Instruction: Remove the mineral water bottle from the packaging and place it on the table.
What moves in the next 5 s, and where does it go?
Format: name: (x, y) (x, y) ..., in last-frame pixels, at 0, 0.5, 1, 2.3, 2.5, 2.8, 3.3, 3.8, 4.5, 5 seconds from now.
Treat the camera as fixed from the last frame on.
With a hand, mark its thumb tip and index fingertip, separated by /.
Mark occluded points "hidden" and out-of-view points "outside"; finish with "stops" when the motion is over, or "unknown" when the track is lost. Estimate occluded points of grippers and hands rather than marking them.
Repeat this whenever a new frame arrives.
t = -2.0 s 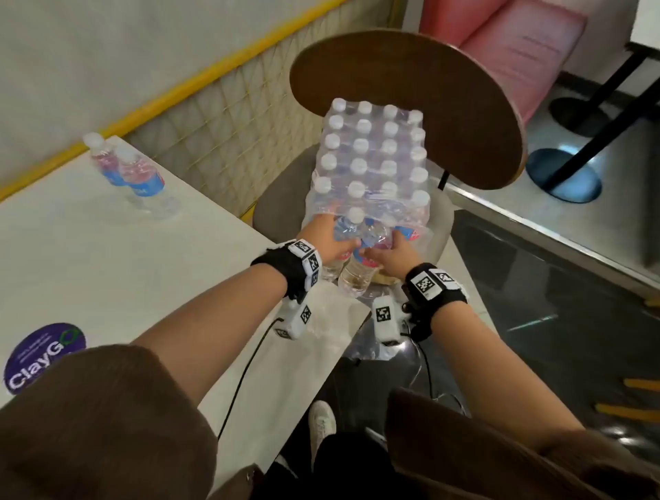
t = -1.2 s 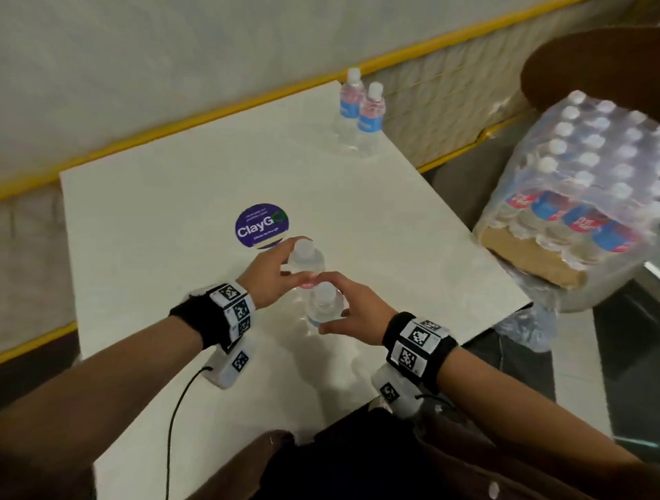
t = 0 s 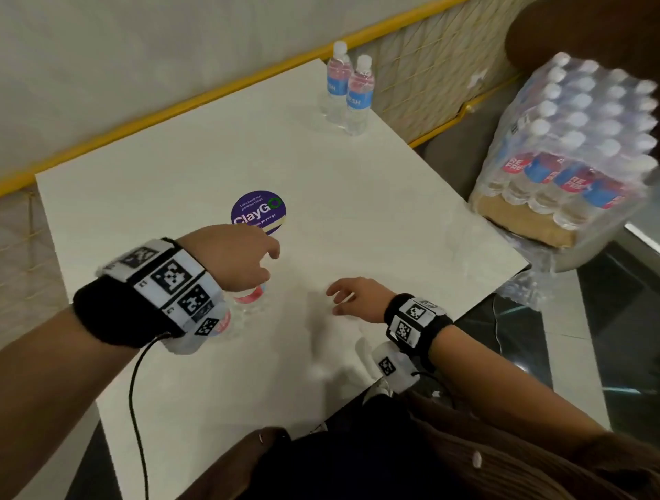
small water bottle: (247, 296) (247, 296) (247, 296) (247, 296) (247, 296) (247, 296) (247, 296) (238, 281) (236, 286) (236, 286)
small water bottle: hidden hidden hidden (385, 208) (339, 225) (300, 252) (280, 274) (268, 269) stops
small water bottle: hidden hidden hidden (525, 190) (439, 226) (325, 317) (235, 328) stops
left hand: (269, 264)/(280, 249) (385, 229)/(384, 218) (519, 187)/(523, 165) (410, 209)/(407, 189) (362, 223)/(361, 202) (303, 247)/(313, 234) (292, 248)/(291, 235) (242, 259)/(250, 254) (266, 252)/(279, 246) (481, 198)/(484, 176)
right hand: (331, 310)/(328, 295) (464, 239)/(462, 232) (535, 165)/(542, 179) (507, 193)/(525, 174) (433, 237)/(436, 209) (325, 333)/(314, 295) (281, 322)/(293, 302) (279, 281)/(272, 308) (334, 268)/(339, 267) (504, 200)/(505, 195)

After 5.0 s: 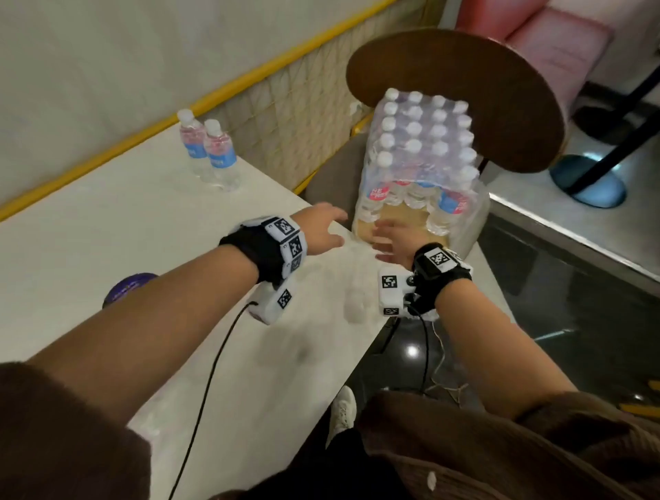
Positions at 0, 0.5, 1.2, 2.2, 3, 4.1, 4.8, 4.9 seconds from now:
small water bottle: hidden hidden (375, 221) (215, 318) (171, 391) hidden hidden hidden
small water bottle: hidden (458, 195) (454, 195) (203, 396) outside hidden hidden hidden
small water bottle: hidden hidden hidden hidden hidden hidden (399, 206) (387, 222)
left hand: (343, 239)/(344, 215) (380, 228)/(368, 202) (395, 233)/(385, 207) (202, 326)/(228, 301) (156, 410)/(189, 363) (380, 220)/(385, 187) (413, 221)/(407, 185) (408, 231)/(400, 214)
right hand: (371, 231)/(371, 225) (378, 182)/(387, 177) (434, 198)/(439, 202) (238, 416)/(203, 378) outside/(118, 463) (411, 193)/(411, 187) (398, 194)/(403, 186) (393, 209)/(394, 200)

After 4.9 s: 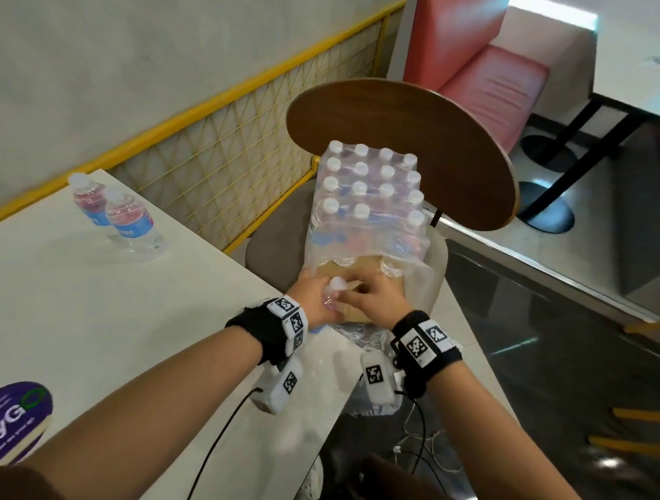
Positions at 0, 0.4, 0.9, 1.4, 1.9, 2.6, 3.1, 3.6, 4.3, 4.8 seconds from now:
small water bottle: (332, 297) (297, 313) (247, 368) (185, 473) outside outside outside outside outside hidden
small water bottle: hidden hidden (345, 297) (218, 445) outside outside outside outside outside hidden
left hand: (352, 319)/(344, 292) (317, 327)/(309, 304) (268, 376)/(251, 349) outside/(175, 480) outside outside outside outside outside (253, 409)/(259, 361)
right hand: (334, 293)/(336, 279) (391, 260)/(406, 252) (331, 314)/(343, 282) (215, 485)/(205, 427) outside/(167, 486) outside outside outside outside (317, 307)/(324, 287)

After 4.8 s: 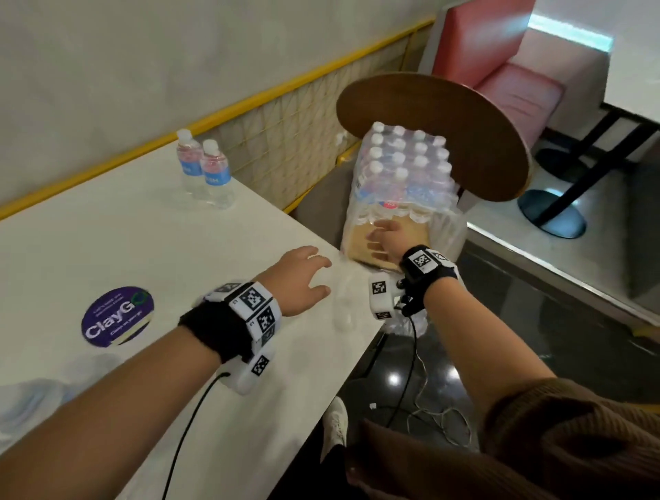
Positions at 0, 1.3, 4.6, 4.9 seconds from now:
left hand: (330, 286)/(330, 261) (376, 237)/(366, 220) (376, 236)/(363, 214) (375, 238)/(360, 218)
right hand: (367, 238)/(371, 227) (383, 213)/(393, 201) (416, 215)/(426, 211) (416, 215)/(431, 203)

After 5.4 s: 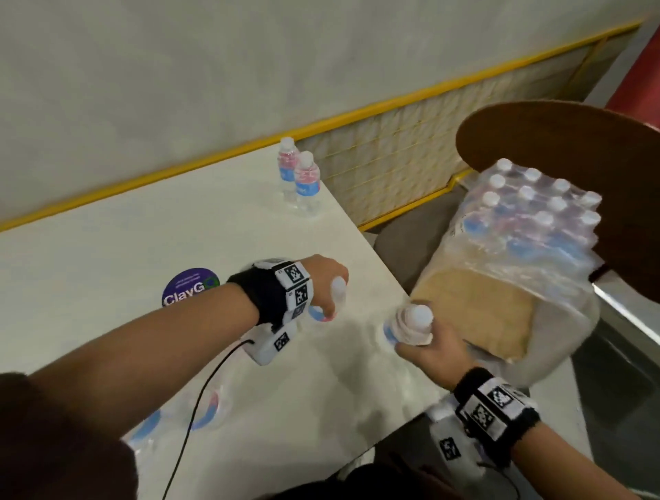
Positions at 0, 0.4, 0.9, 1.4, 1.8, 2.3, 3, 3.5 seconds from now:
small water bottle: hidden hidden hidden (22, 406) outside outside stops
small water bottle: hidden hidden (40, 450) (40, 450) (40, 450) (40, 450) (46, 435) (65, 415)
small water bottle: hidden hidden (98, 453) (98, 453) (98, 453) (98, 453) (98, 453) (98, 439)
small water bottle: hidden (195, 402) (195, 402) (195, 402) (182, 415) (175, 461) (147, 450) (132, 446)
small water bottle: (328, 300) (288, 326) (272, 327) (222, 350) (206, 353) (177, 358) stops
small water bottle: (407, 326) (301, 362) (283, 362) (238, 387) (224, 393) (199, 400) (175, 408) (164, 408)
left hand: (333, 313)/(343, 287) (287, 332)/(303, 292) (86, 372)/(107, 325) (54, 363)/(77, 320) outside/(49, 355) (45, 428)/(46, 382) (73, 478)/(58, 376) (94, 469)/(96, 398)
right hand: (392, 346)/(404, 313) (303, 388)/(295, 350) (279, 324)/(277, 337) (236, 352)/(241, 355) (214, 359)/(210, 360) (218, 431)/(233, 391) (150, 491)/(186, 398) (117, 494)/(178, 393)

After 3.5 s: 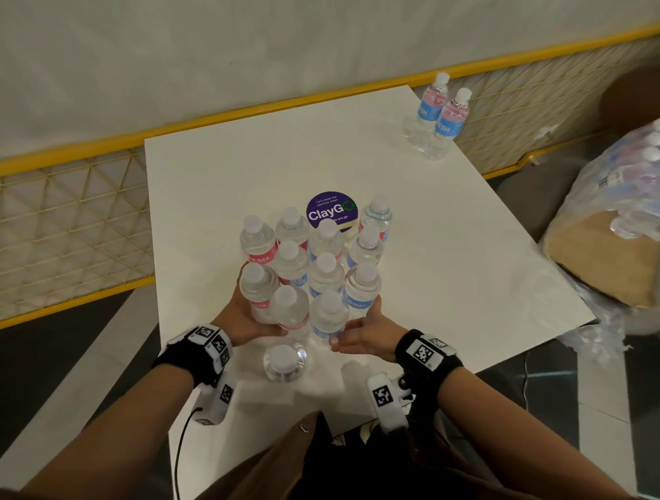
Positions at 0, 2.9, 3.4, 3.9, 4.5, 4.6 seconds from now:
small water bottle: (260, 288) hidden (248, 252) stops
small water bottle: (290, 309) (276, 288) stops
small water bottle: (375, 220) (364, 213) (335, 202) (335, 202) (330, 211) (330, 212)
small water bottle: (365, 250) (350, 241) stops
small water bottle: (362, 288) (338, 280) stops
right hand: (328, 346)/(352, 285) (345, 269)/(368, 221) (366, 282)/(375, 246) (363, 227)/(370, 218) (344, 235)/(351, 240) (346, 237)/(350, 241)

